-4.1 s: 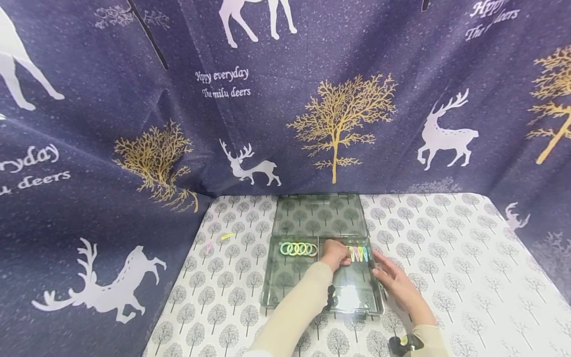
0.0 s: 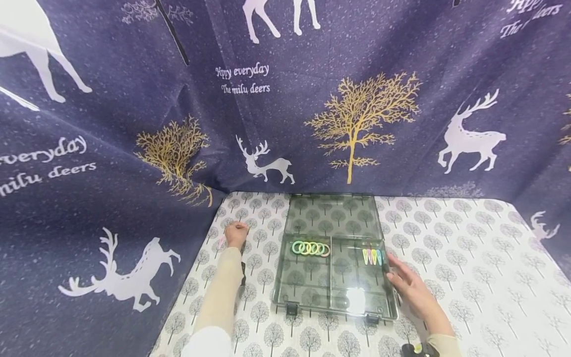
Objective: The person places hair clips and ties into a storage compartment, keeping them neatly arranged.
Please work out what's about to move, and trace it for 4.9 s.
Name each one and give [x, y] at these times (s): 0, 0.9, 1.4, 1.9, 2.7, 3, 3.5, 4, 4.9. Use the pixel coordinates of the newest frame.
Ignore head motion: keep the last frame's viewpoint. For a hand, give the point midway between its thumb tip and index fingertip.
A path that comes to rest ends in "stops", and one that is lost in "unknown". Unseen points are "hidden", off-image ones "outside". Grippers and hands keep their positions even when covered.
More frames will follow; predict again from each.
bright yellow hair clip: [254, 223] [271, 216] [299, 217] [332, 220] [373, 249] [377, 258] [382, 268] [382, 273] [382, 273]
left hand: [246, 229] [275, 214] [300, 215] [332, 217] [373, 249] [378, 260] [381, 271] [380, 275] [377, 268]

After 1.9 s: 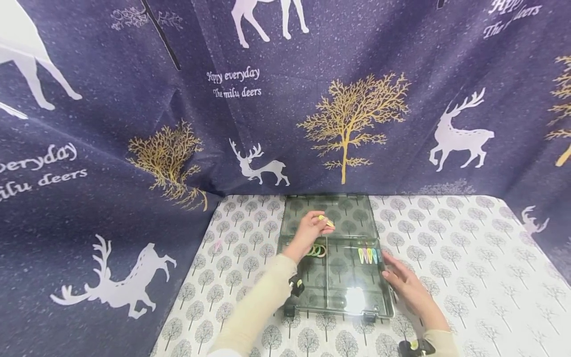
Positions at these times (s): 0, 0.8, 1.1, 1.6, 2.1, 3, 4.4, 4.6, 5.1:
bright yellow hair clip: [326, 220] [367, 248] [372, 256] [377, 266] [377, 271] stops
left hand: [327, 217] [367, 248] [372, 259] [376, 270] [375, 274] [372, 267] [221, 233] [213, 241] [214, 247]

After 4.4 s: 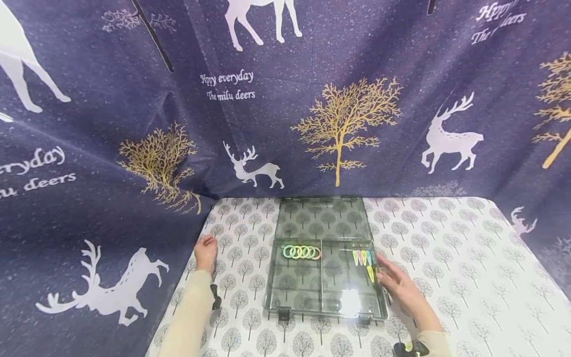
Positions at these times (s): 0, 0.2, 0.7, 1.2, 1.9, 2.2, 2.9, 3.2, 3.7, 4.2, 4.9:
pink hair clip: hidden hidden [209, 250] [211, 247] [228, 234] [254, 230] [320, 222] [346, 229] [364, 254] [365, 263] [366, 273]
left hand: [215, 236] [207, 244] [208, 251] [209, 247] [231, 231] [252, 226] [318, 220] [344, 228] [364, 253] [364, 264] [365, 271]

